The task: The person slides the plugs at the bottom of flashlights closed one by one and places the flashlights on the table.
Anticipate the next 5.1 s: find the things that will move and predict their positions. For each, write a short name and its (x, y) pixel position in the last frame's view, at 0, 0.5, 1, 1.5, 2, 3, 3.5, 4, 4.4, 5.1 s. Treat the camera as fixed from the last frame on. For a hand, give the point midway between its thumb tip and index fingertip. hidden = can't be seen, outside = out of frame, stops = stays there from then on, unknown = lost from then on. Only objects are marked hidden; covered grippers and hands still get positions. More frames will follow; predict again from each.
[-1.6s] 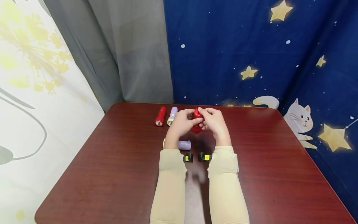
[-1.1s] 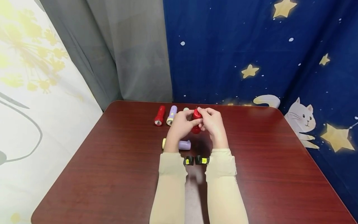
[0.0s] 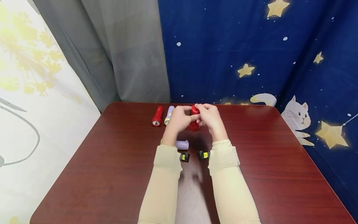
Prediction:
red flashlight: (194, 118) (194, 118) (196, 119) (195, 119) (195, 118) (193, 118) (194, 112) (193, 113) (204, 111) (209, 118)
left hand: (195, 113) (194, 115) (197, 116) (195, 115) (196, 114) (193, 113) (192, 104) (192, 105) (180, 120) (173, 136)
right hand: (193, 107) (192, 109) (195, 110) (194, 111) (194, 112) (192, 109) (195, 107) (192, 109) (201, 104) (206, 111)

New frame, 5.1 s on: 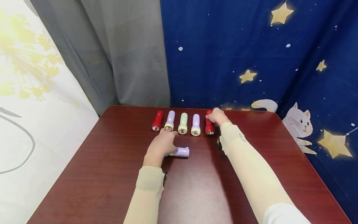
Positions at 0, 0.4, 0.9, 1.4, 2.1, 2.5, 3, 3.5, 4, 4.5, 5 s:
purple flashlight with yellow rim: (177, 152) (177, 152) (177, 152) (177, 152) (177, 152) (183, 153) (183, 149) (185, 122) (191, 115) (193, 116) (195, 117)
left hand: (174, 143) (178, 137) (179, 137) (177, 136) (182, 147) (181, 153) (183, 148) (181, 112) (187, 109) (190, 112) (192, 113)
right hand: (207, 116) (204, 120) (205, 119) (206, 115) (205, 124) (202, 126) (200, 127) (187, 116) (189, 109) (189, 109) (192, 110)

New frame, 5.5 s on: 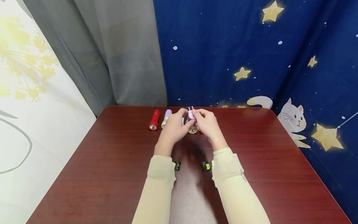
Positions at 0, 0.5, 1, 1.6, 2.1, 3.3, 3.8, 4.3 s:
purple flashlight with yellow rim: (191, 119) (191, 119) (191, 120) (191, 120) (190, 119) (194, 118) (219, 117) (218, 122)
left hand: (189, 117) (188, 119) (188, 120) (187, 119) (185, 118) (178, 111) (143, 114) (141, 119)
right hand: (189, 111) (187, 114) (187, 114) (187, 115) (186, 114) (191, 109) (216, 108) (215, 117)

